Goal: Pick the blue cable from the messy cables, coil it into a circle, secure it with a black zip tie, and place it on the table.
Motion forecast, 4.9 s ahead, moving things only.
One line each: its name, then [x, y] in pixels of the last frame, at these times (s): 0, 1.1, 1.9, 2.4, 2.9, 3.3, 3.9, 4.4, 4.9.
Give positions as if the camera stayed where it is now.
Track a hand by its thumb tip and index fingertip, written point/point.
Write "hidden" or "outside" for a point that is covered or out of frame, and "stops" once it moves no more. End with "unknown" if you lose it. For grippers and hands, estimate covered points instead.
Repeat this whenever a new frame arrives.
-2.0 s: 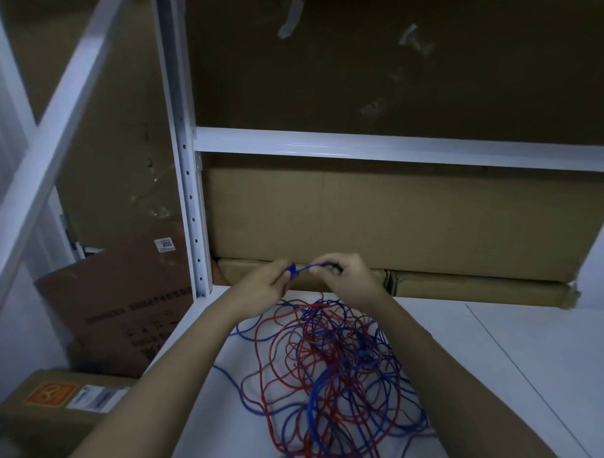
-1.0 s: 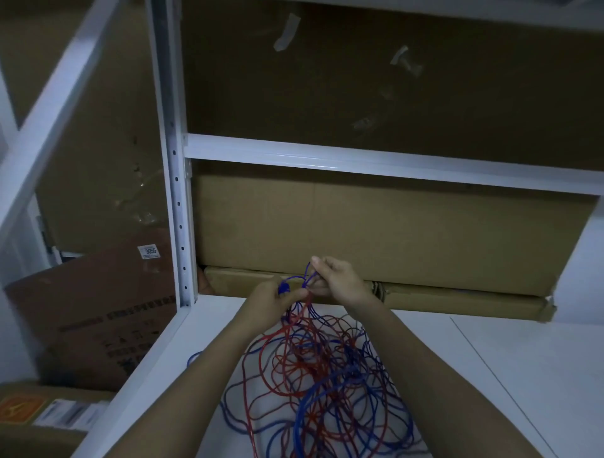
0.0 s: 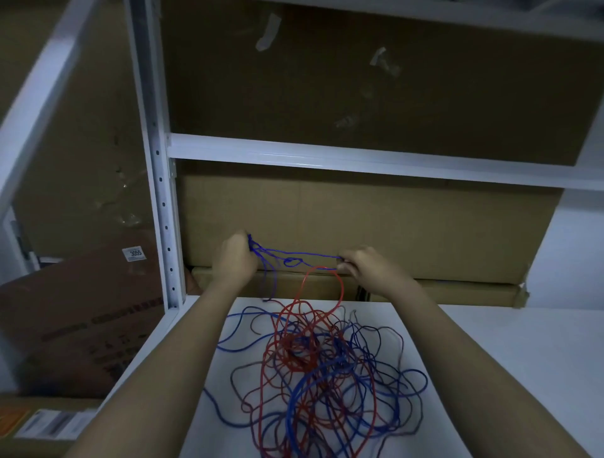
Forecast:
thin blue cable: [278, 255] [269, 233] [272, 255] [265, 255] [289, 280] [281, 284] [280, 283] [285, 281] [274, 250]
left hand: [245, 251]/[248, 247] [229, 222]/[220, 235] [272, 253]/[269, 263] [266, 242]/[278, 242] [285, 274]/[288, 298] [279, 275]/[284, 295] [275, 263]/[276, 288] [280, 261]/[281, 287] [265, 225]/[267, 246]
right hand: [340, 263]/[343, 271] [326, 229]/[328, 244] [307, 236]/[301, 246] [268, 300]/[268, 299] [286, 283]/[294, 264] [287, 286]/[281, 283] [288, 276]/[278, 289] [289, 281]/[277, 292] [295, 286]/[289, 292]

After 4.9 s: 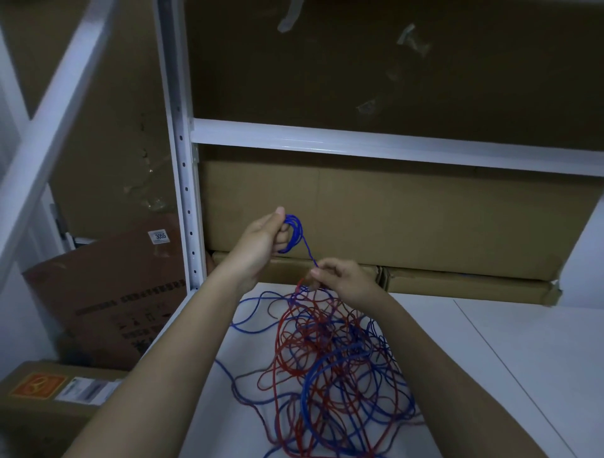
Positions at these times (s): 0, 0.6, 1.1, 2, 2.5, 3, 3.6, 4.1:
thin blue cable: [292, 233] [318, 201] [330, 229] [324, 200] [321, 193] [281, 228] [290, 250] [297, 243]
left hand: [283, 208]/[285, 229] [304, 184]/[309, 204] [336, 228]/[323, 240] [322, 200]/[316, 207] [320, 193]/[314, 203] [279, 222]/[273, 229] [294, 259]/[283, 258] [292, 241]/[290, 253]
right hand: [312, 270]/[306, 276] [340, 194]/[332, 204] [342, 221]/[336, 217] [375, 280]/[368, 282] [305, 256]/[304, 263] [313, 232]/[311, 233] [317, 230]/[315, 236] [340, 265]/[340, 261]

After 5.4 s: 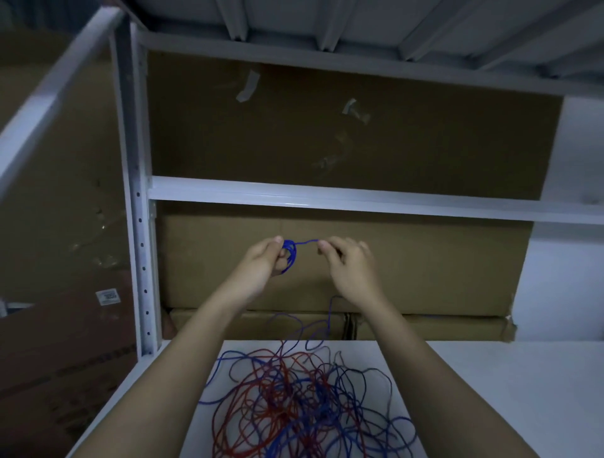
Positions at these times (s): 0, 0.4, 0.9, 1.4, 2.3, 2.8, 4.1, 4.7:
thin blue cable: [289, 254] [278, 259] [300, 288] [301, 291] [275, 320] [265, 294] [244, 255] [260, 307]
left hand: [279, 237]/[284, 255] [277, 241]/[292, 251] [295, 283]/[301, 305] [292, 273]/[301, 296] [272, 314]/[272, 334] [255, 274]/[265, 298] [230, 244]/[247, 262] [254, 299]/[262, 323]
right hand: [324, 238]/[318, 248] [289, 293]/[292, 303] [306, 298]/[307, 295] [308, 271]/[310, 276] [290, 326]/[286, 322] [281, 316]/[282, 325] [255, 296]/[241, 304] [270, 291]/[266, 291]

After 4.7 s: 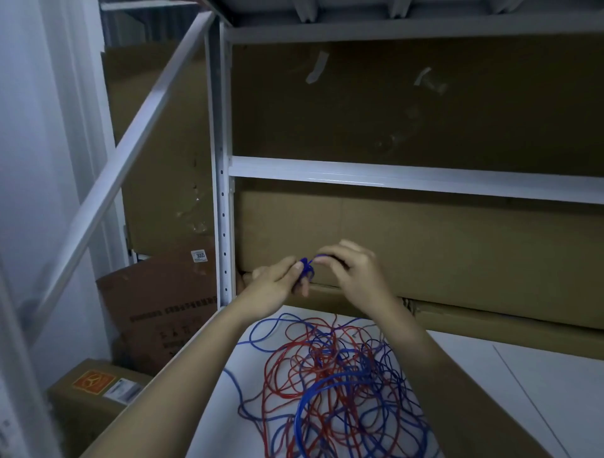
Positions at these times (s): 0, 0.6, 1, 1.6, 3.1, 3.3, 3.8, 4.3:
thin blue cable: [307, 268] [274, 242] [296, 247] [329, 291] [316, 281] [305, 267] [312, 264] [333, 315]
left hand: [302, 260]/[307, 282] [260, 227]/[271, 245] [285, 229]/[305, 241] [325, 282]/[326, 301] [312, 264]/[315, 282] [296, 247]/[298, 273] [318, 260]/[324, 272] [335, 303]/[332, 327]
right hand: [316, 255]/[313, 255] [348, 286]/[336, 293] [334, 320]/[342, 326] [371, 274]/[365, 269] [357, 302]/[362, 302] [347, 315]/[350, 311] [316, 334]/[321, 328] [347, 298]/[355, 307]

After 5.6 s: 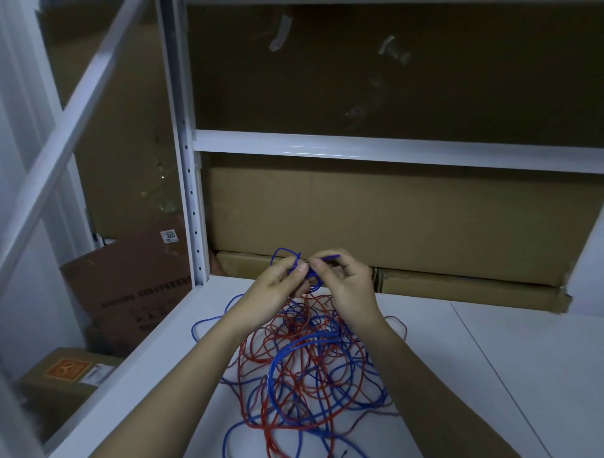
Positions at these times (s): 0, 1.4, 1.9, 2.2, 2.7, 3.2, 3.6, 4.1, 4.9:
thin blue cable: [309, 274] [281, 259] [293, 274] [287, 268] [294, 258] [290, 266] [289, 269] [285, 275] [540, 360]
left hand: [309, 261]/[308, 282] [275, 242]/[271, 265] [293, 258]/[290, 279] [287, 251]/[301, 262] [294, 243]/[302, 262] [287, 246]/[286, 268] [281, 247]/[287, 262] [283, 271]/[283, 275] [542, 344]/[528, 345]
right hand: [313, 260]/[310, 261] [319, 262]/[313, 280] [300, 249]/[296, 249] [290, 265]/[283, 253] [305, 272]/[288, 263] [298, 259]/[280, 248] [297, 263]/[290, 251] [292, 270]/[284, 259] [550, 351]/[527, 335]

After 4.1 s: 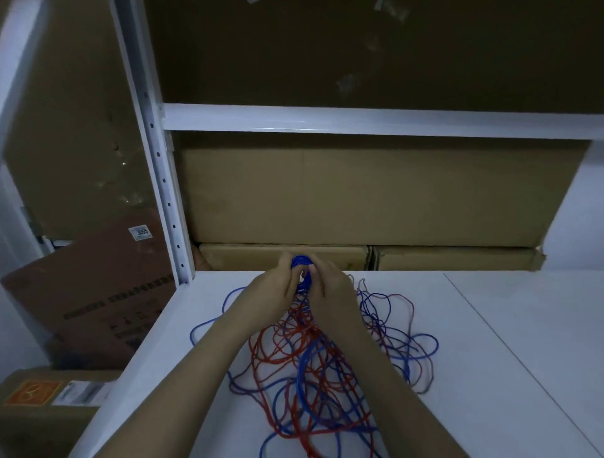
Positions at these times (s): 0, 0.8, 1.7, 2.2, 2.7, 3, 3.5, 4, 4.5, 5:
thin blue cable: [302, 271] [568, 331] outside outside outside outside outside outside outside outside
left hand: [299, 267]/[299, 271] [571, 316]/[554, 317] outside outside outside outside outside outside outside outside
right hand: [311, 265]/[298, 253] [579, 322]/[553, 307] outside outside outside outside outside outside outside outside

